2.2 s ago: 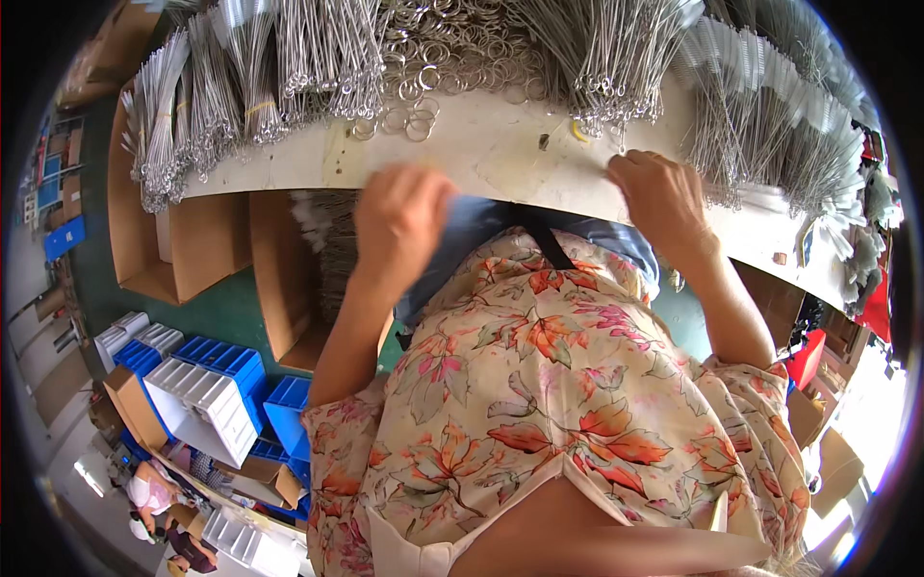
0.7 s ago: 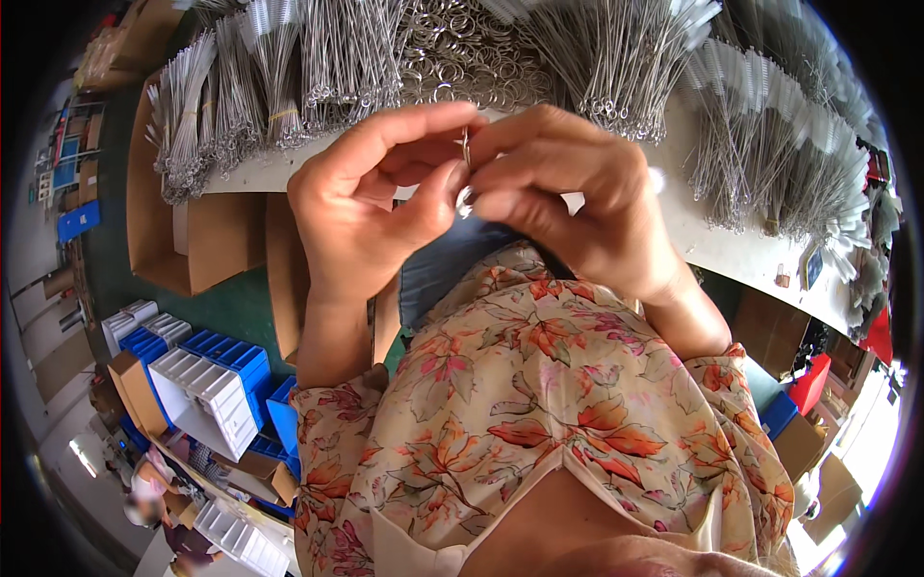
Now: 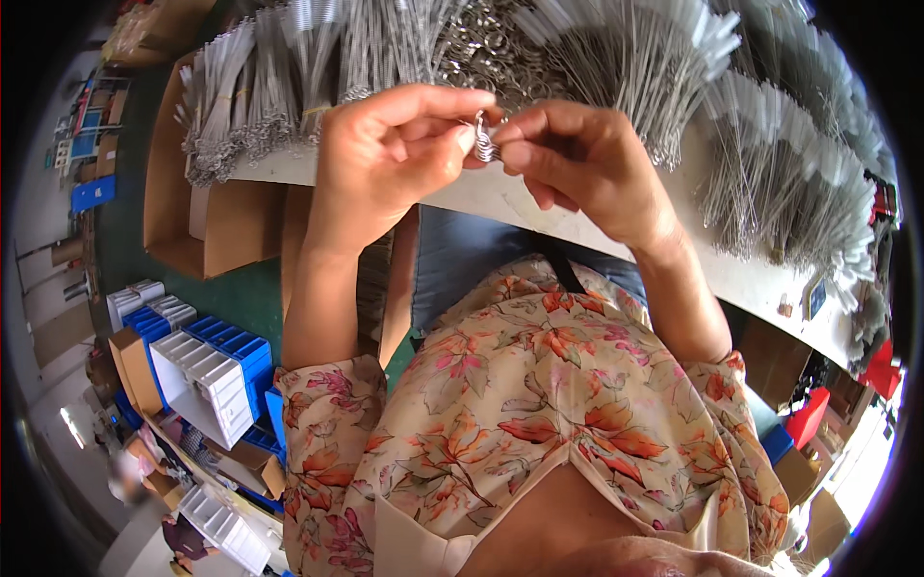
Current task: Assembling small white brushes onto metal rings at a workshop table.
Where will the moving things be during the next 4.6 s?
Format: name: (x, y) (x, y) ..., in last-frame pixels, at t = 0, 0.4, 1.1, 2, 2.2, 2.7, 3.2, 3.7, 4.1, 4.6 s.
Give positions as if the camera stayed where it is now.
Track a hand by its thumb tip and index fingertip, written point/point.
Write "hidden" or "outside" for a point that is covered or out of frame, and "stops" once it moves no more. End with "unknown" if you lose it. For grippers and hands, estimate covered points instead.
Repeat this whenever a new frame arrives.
metal ring: (481, 133) (499, 160) (527, 205) (527, 205) (527, 205) (527, 205) (527, 205) hidden hidden hidden
bunch of small white wire brushes: (498, 149) (637, 207) (607, 205) stops
bunch of small white wire brushes: hidden hidden hidden hidden hidden hidden hidden (594, 265) (647, 270) (696, 276)
left hand: (467, 133)/(486, 95) (224, 66)/(221, 69) (255, 63)/(258, 70) (329, 10)/(327, 23) (312, 38)/(319, 37) (324, 79)/(349, 69) (532, 106)/(554, 91) (627, 209)/(638, 190) (629, 312)/(674, 127) (592, 251)/(578, 224)
right hand: (509, 157)/(503, 159) (565, 223)/(552, 210) (564, 57)/(571, 54) (741, 146)/(745, 142) (733, 144)/(735, 143) (851, 202)/(847, 199) (869, 161)/(852, 144) (691, 158)/(657, 149) (597, 214)/(583, 209) (655, 268)/(651, 263)

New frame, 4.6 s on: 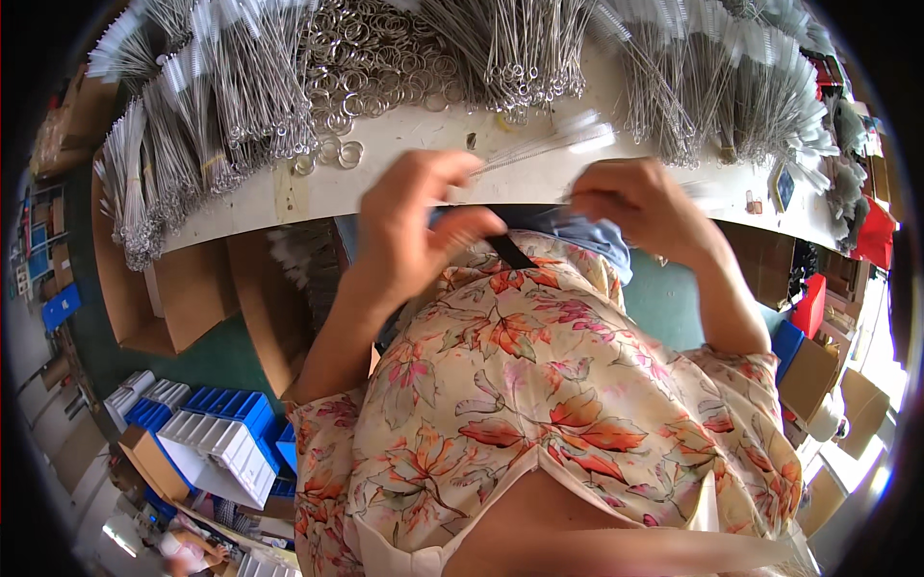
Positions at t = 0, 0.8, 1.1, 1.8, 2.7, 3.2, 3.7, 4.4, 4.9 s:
metal ring: hidden (415, 176) (417, 143) (430, 115) (373, 163) (236, 236) hidden hidden hidden
bunch of small white wire brushes: (537, 149) (423, 183) (467, 194) (472, 177) (389, 216) (287, 285) (278, 306) hidden hidden
bunch of small white wire brushes: (635, 199) (450, 196) (466, 148) (453, 121) (392, 205) (289, 290) (282, 304) hidden hidden
left hand: (497, 208)/(472, 184) (389, 174)/(409, 157) (414, 160)/(418, 111) (420, 114)/(424, 79) (352, 154)/(366, 149) (205, 222)/(231, 199) (321, 251)/(321, 248) (88, 244)/(85, 231) outside/(191, 1)
right hand: (585, 204)/(580, 200) (459, 193)/(455, 200) (480, 138)/(460, 162) (461, 123)/(451, 115) (407, 167)/(394, 159) (318, 232)/(315, 208) (412, 208)/(415, 201) (414, 208)/(412, 207) (589, 111)/(581, 111)

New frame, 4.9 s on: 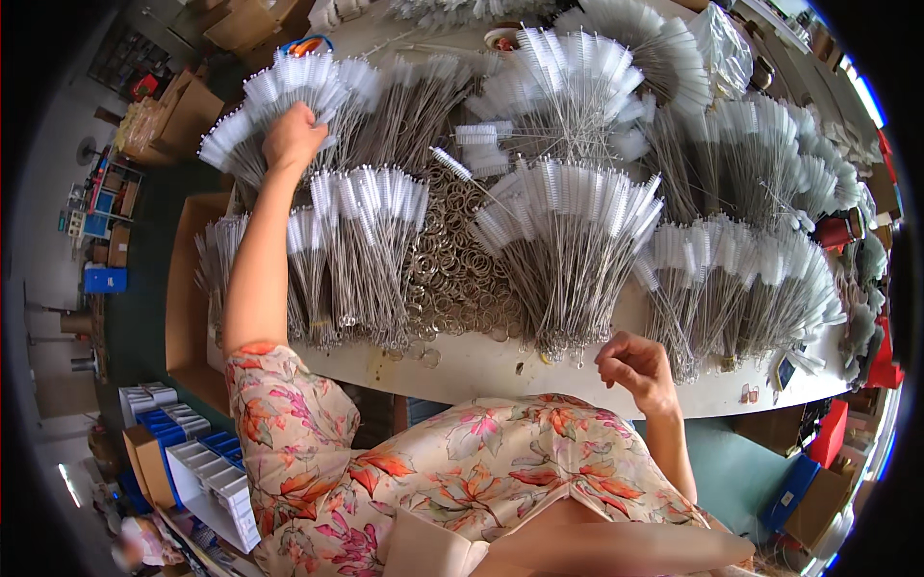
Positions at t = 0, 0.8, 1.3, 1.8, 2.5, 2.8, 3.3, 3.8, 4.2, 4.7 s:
bunch of small white wire brushes: hidden hidden hidden (340, 43) (320, 201) (310, 246) (368, 270) (457, 368) (612, 386) (575, 381)
left hand: (322, 129)/(306, 126) (388, 113)/(370, 119) (372, 120)/(363, 125) (343, 77)/(339, 71) (333, 254)/(341, 222) (317, 295)/(340, 279) (380, 295)/(405, 296) (518, 309)/(518, 286) (533, 376)/(539, 366) (520, 424)/(518, 406)
right hand: (604, 364)/(600, 359) (638, 133)/(649, 131) (633, 129)/(650, 134) (684, 84)/(686, 85) (670, 119)/(676, 119) (757, 117)/(756, 113) (803, 94)/(790, 99) (641, 311)/(619, 267) (598, 346)/(589, 347) (533, 414)/(532, 417)

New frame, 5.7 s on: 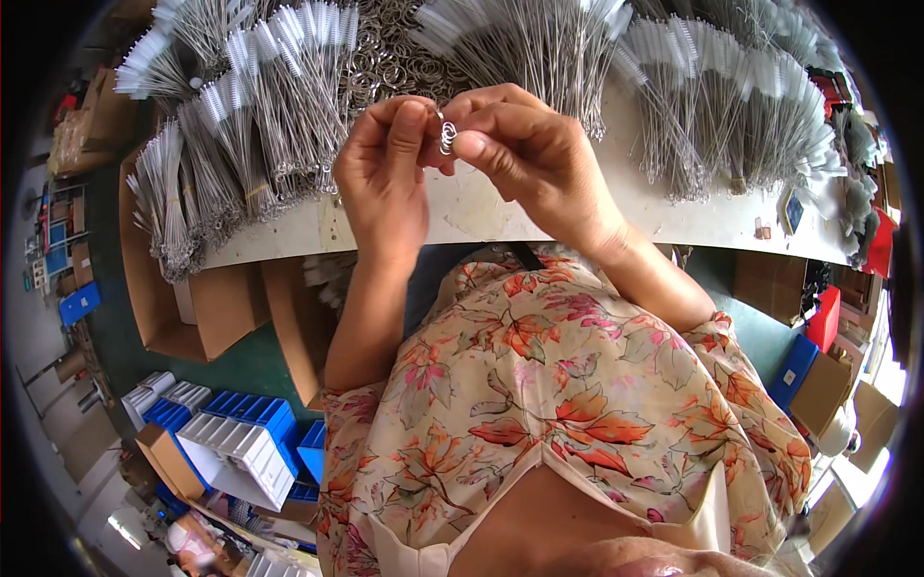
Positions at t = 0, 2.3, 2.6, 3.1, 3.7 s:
metal ring: (440, 123) (428, 154) (425, 152) (440, 226) (444, 221)
bunch of small white wire brushes: (453, 141) (446, 173) (489, 189) (547, 189) (530, 195)
left hand: (416, 109)/(431, 108) (423, 170)/(418, 123) (411, 163)/(422, 126) (320, 89)/(308, 100) (204, 84)/(212, 82)
right hand: (458, 150)/(454, 144) (453, 169)/(455, 176) (456, 170)/(449, 184) (479, 229)/(460, 220) (481, 34)/(484, 37)

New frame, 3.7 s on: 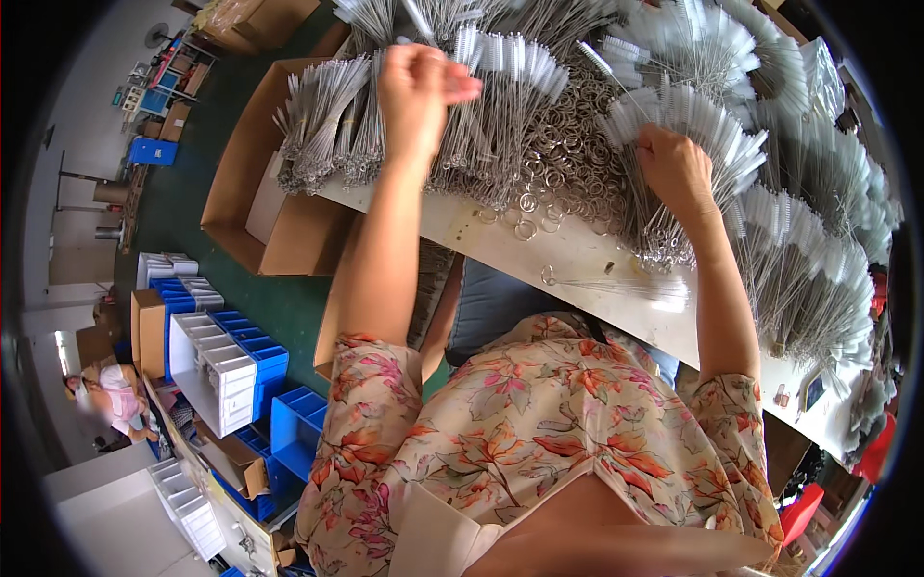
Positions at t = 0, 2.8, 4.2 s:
bunch of small white wire brushes: (419, 29) (664, 249) (716, 368)
left hand: (435, 50)/(440, 53) (664, 199)/(672, 192) (544, 270)/(532, 267)
right hand: (647, 144)/(647, 147) (705, 176)/(677, 168) (676, 335)/(675, 328)

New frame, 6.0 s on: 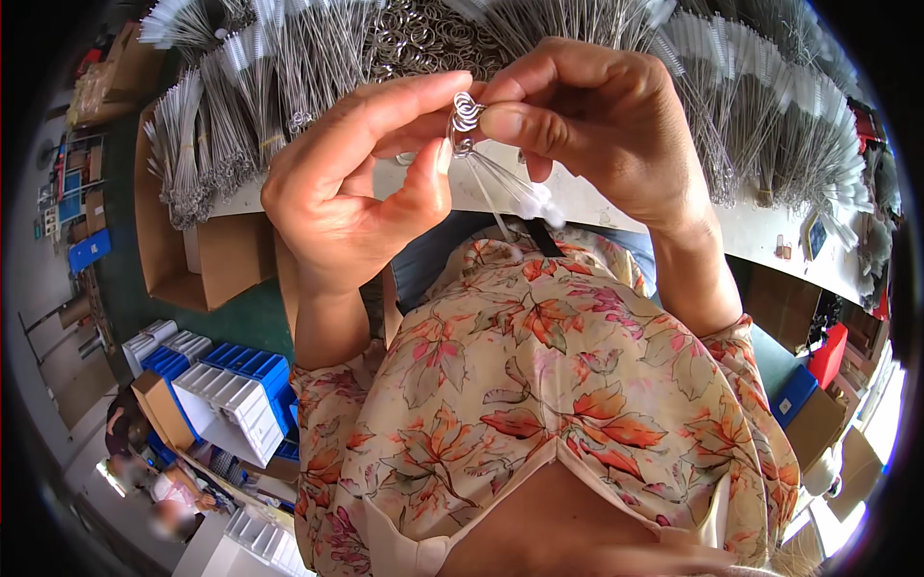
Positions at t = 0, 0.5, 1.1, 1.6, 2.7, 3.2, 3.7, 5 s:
metal ring: (456, 130) (441, 126) (457, 137) (446, 134) (399, 149) (248, 219) hidden hidden
bunch of small white wire brushes: (508, 183) (513, 170) (499, 183) (494, 204) (439, 192) (273, 266) (322, 255) hidden
bunch of small white wire brushes: (476, 113) (475, 117) (474, 133) (465, 154) (434, 181) (276, 266) (324, 254) hidden
left hand: (440, 133)/(435, 70) (427, 139)/(409, 71) (445, 140)/(427, 85) (434, 148)/(414, 89) (364, 138)/(381, 119) (234, 219)/(252, 206) (370, 227)/(366, 226) outside
right hand: (491, 116)/(481, 102) (482, 131)/(476, 130) (494, 136)/(474, 130) (487, 160)/(472, 146) (441, 161)/(432, 153) (395, 189)/(394, 178) (458, 195)/(457, 189) (710, 51)/(703, 40)

